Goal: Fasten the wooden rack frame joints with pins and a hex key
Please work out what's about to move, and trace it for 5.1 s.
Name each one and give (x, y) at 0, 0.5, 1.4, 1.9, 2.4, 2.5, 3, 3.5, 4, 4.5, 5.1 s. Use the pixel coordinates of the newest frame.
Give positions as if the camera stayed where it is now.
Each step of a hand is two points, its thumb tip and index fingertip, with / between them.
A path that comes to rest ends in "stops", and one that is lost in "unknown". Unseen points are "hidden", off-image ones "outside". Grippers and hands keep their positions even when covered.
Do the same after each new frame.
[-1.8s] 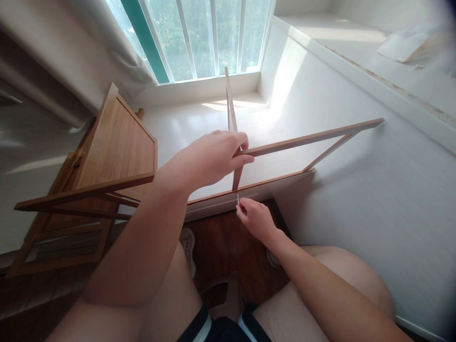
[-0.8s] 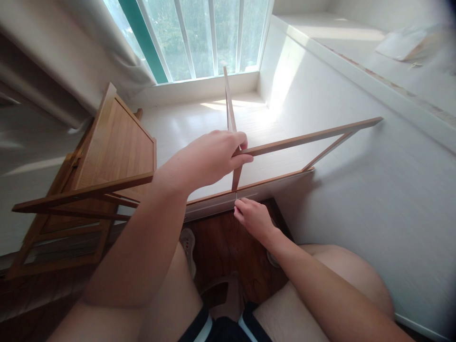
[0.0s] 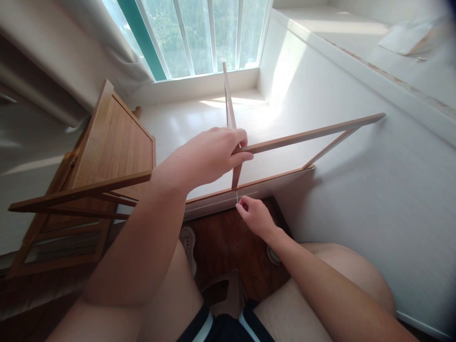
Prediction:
small metal hex key: (237, 198) (237, 199) (236, 199) (232, 203) (225, 205) (224, 205) (229, 203) (241, 196) stops
right hand: (239, 206)/(242, 212) (237, 205)/(239, 210) (236, 205)/(234, 208) (233, 211)/(234, 218) (232, 212)/(232, 218) (232, 211)/(227, 213) (235, 209)/(239, 217) (245, 201)/(248, 211) (245, 201)/(249, 211) (244, 203)/(247, 212) (239, 204)/(242, 212)

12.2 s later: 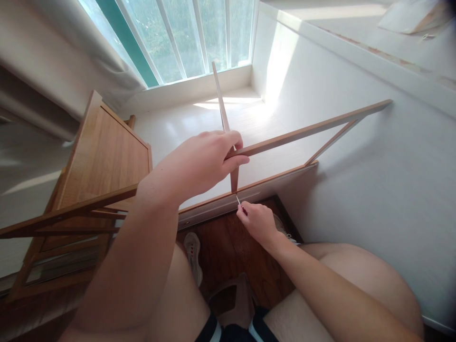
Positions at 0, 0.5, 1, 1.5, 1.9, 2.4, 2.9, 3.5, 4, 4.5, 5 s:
small metal hex key: (239, 201) (239, 201) (240, 202) (239, 202) (239, 202) (240, 201) (239, 202) (239, 201) (238, 202) (238, 203) (233, 209)
right hand: (241, 207)/(244, 216) (242, 206)/(246, 215) (241, 208)/(245, 216) (240, 208)/(244, 217) (241, 208)/(245, 217) (241, 207)/(246, 216) (240, 208)/(245, 217) (238, 207)/(240, 219) (237, 204)/(231, 216) (239, 205)/(231, 214) (234, 213)/(231, 226)

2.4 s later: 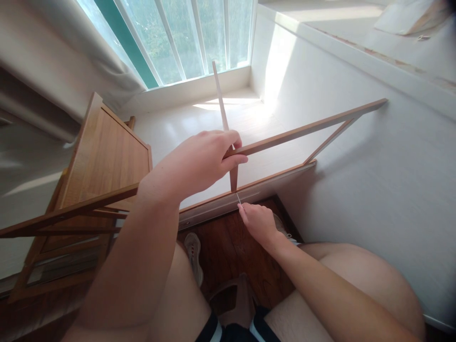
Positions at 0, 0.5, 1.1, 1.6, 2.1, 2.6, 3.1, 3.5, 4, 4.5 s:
small metal hex key: (239, 200) (239, 201) (238, 200) (238, 200) (238, 201) (232, 207) (239, 200) stops
right hand: (241, 206)/(246, 215) (239, 207)/(245, 216) (238, 206)/(240, 219) (236, 204)/(231, 215) (238, 204)/(231, 213) (233, 212)/(231, 225) (240, 205)/(246, 218) (241, 206)/(245, 215) stops

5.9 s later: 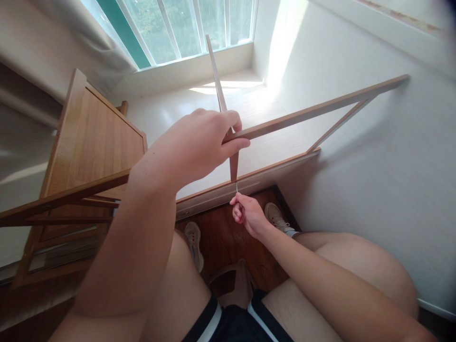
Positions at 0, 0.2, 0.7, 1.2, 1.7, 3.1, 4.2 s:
right hand: (238, 193)/(233, 203) (236, 195)/(232, 207) (239, 195)/(246, 208) (240, 195)/(244, 205) stops

